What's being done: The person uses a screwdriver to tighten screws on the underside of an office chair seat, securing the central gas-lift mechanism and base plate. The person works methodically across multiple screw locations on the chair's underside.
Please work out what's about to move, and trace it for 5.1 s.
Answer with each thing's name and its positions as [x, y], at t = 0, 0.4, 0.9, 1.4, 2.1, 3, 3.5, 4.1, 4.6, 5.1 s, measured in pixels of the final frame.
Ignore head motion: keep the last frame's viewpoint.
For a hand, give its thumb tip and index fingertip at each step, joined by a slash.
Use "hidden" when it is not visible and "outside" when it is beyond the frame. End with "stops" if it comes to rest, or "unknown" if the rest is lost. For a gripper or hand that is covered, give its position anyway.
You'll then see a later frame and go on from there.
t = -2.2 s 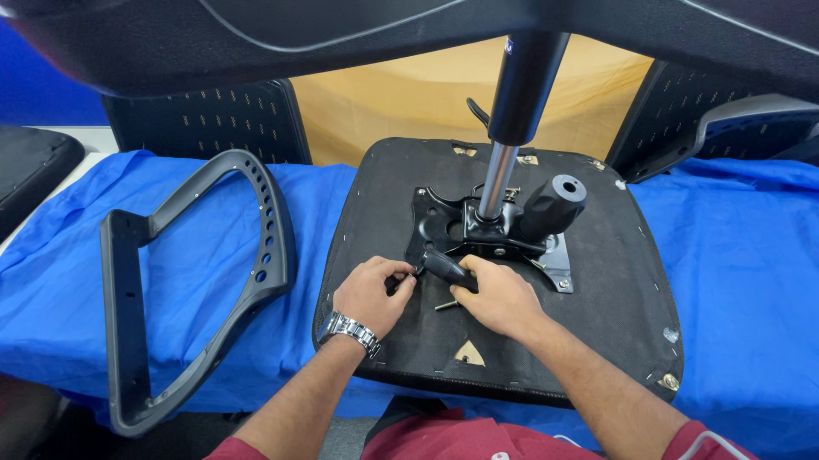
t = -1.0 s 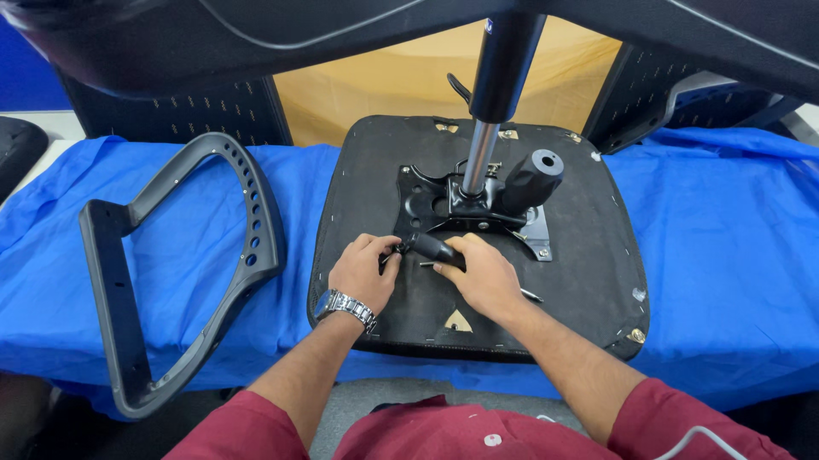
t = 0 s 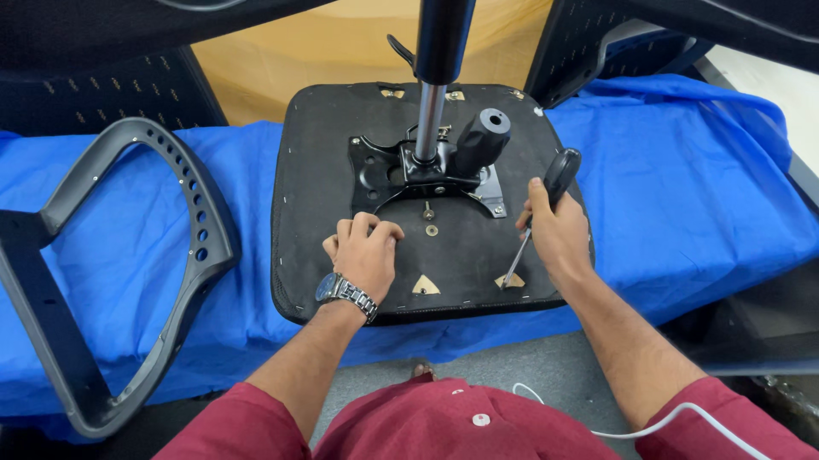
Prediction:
black-handled screwdriver: [553, 187] [563, 179] [573, 171] [563, 171] [522, 158] [531, 146] [540, 147] [541, 145] [531, 141] [531, 145]
left hand: [393, 238]/[401, 238] [399, 243]/[408, 244] [472, 235]/[475, 228] [489, 211]/[497, 199] [497, 209]/[491, 204] [498, 214]/[498, 206] stops
right hand: [534, 177]/[526, 204] [540, 169]/[538, 189] [541, 167]/[544, 177] [535, 166]/[534, 174] [501, 177]/[507, 168] [505, 165]/[526, 151] [510, 167]/[534, 151] [512, 166]/[530, 151] [510, 162]/[529, 146] [504, 163]/[524, 148]

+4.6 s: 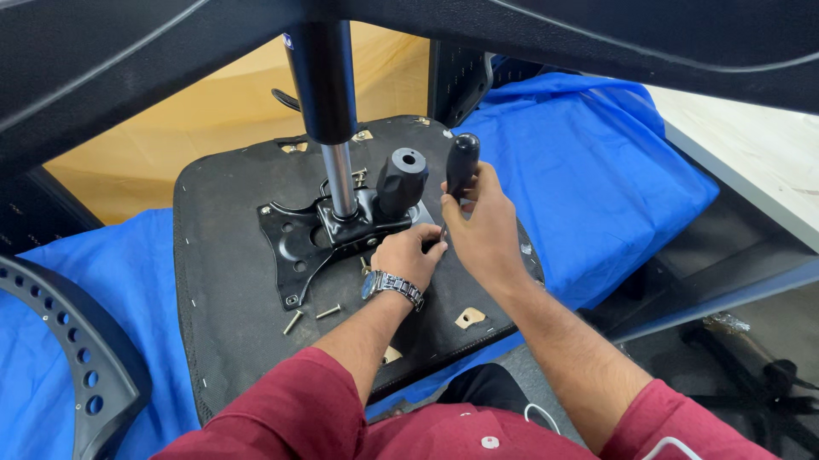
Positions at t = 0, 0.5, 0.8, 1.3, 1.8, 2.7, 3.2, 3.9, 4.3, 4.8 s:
black-handled screwdriver: [459, 170] [461, 174] [473, 183] [475, 177] [466, 177] [474, 177] [456, 171] [459, 177] [470, 178] [472, 177]

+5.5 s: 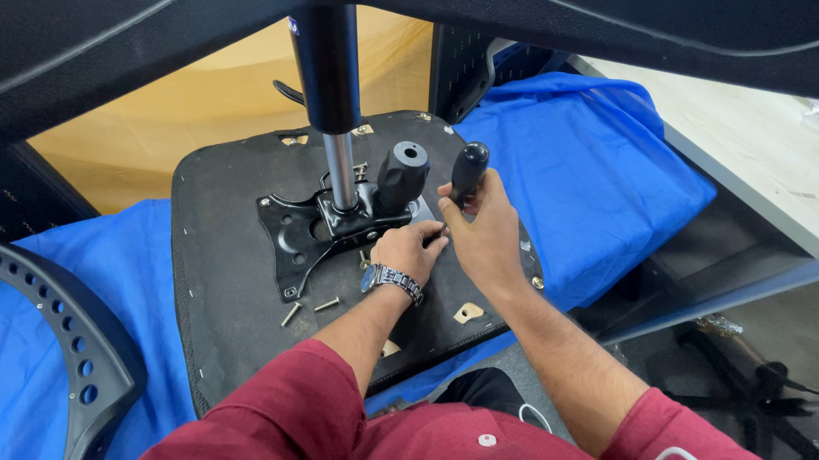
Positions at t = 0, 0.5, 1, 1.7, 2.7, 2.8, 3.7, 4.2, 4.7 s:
right hand: [442, 198]/[455, 184] [444, 192]/[459, 178] [451, 202]/[455, 179] [440, 200]/[461, 186] [439, 204]/[455, 179] [442, 201]/[456, 178] [448, 201]/[464, 183] [447, 203]/[469, 185] [449, 198]/[471, 171]

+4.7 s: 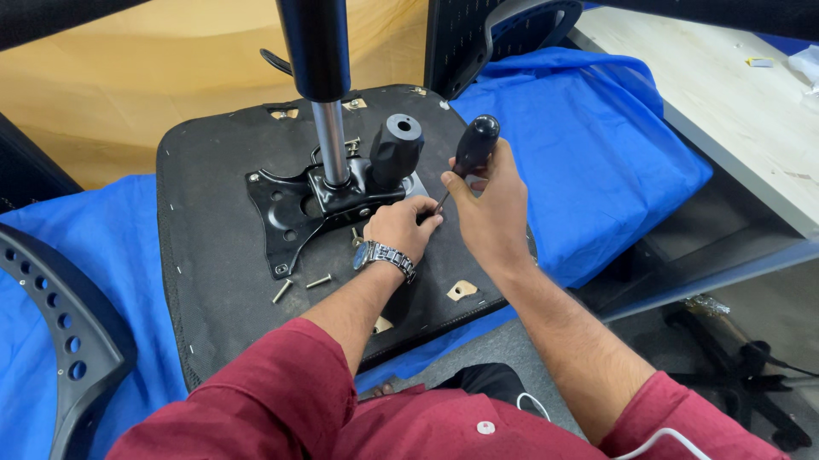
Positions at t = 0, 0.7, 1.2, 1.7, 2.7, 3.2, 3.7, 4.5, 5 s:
black-handled screwdriver: [472, 151] [480, 149] [474, 149] [462, 147] [460, 145] [454, 143] [474, 155] [467, 149] [451, 144]
right hand: [445, 172]/[467, 143] [446, 170]/[464, 142] [444, 169]/[461, 154] [434, 170]/[454, 150] [434, 171]/[453, 153] [433, 171]/[452, 157] [433, 172]/[462, 162] [435, 173]/[456, 153] [433, 168]/[452, 149]

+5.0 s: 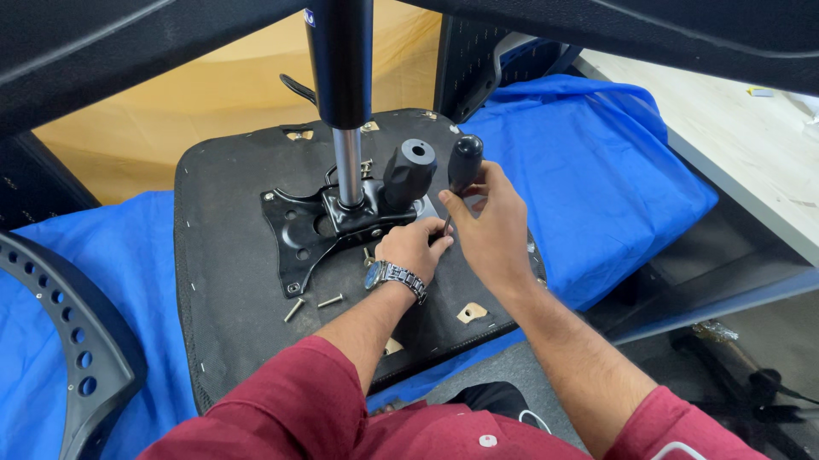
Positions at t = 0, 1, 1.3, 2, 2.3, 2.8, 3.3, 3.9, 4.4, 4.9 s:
black-handled screwdriver: [462, 169] [469, 167] [485, 180] [488, 172] [483, 172] [480, 168] [485, 168] [476, 166] stops
right hand: [444, 192]/[462, 173] [448, 194]/[469, 170] [443, 194]/[470, 185] [456, 195]/[478, 169] [451, 188]/[473, 177] [451, 190]/[468, 169] [448, 191]/[469, 176] [450, 195]/[464, 172] [447, 192]/[463, 173] [454, 191]/[463, 165]

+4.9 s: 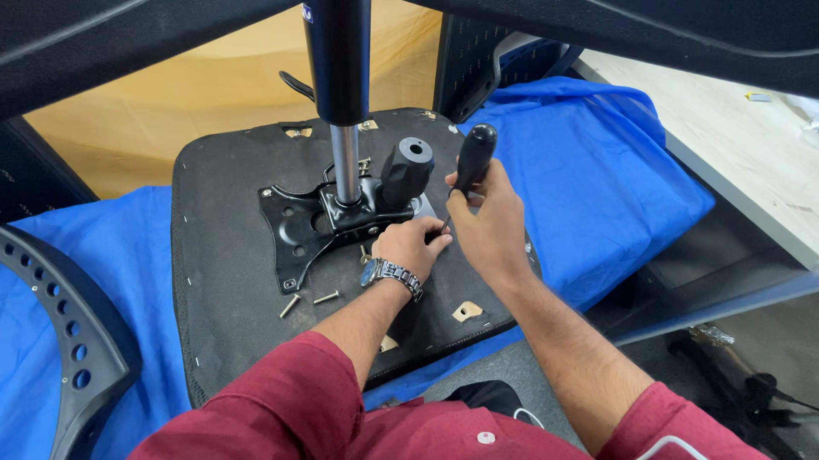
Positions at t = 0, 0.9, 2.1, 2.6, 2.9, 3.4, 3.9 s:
black-handled screwdriver: [472, 160] [478, 162] [485, 172] [482, 165] [481, 163] [476, 168] [463, 183]
right hand: [453, 190]/[462, 165] [457, 189]/[468, 163] [447, 191]/[466, 179] [448, 191]/[466, 174] [454, 189]/[468, 162] [449, 196]/[463, 162] [437, 207]/[448, 184]

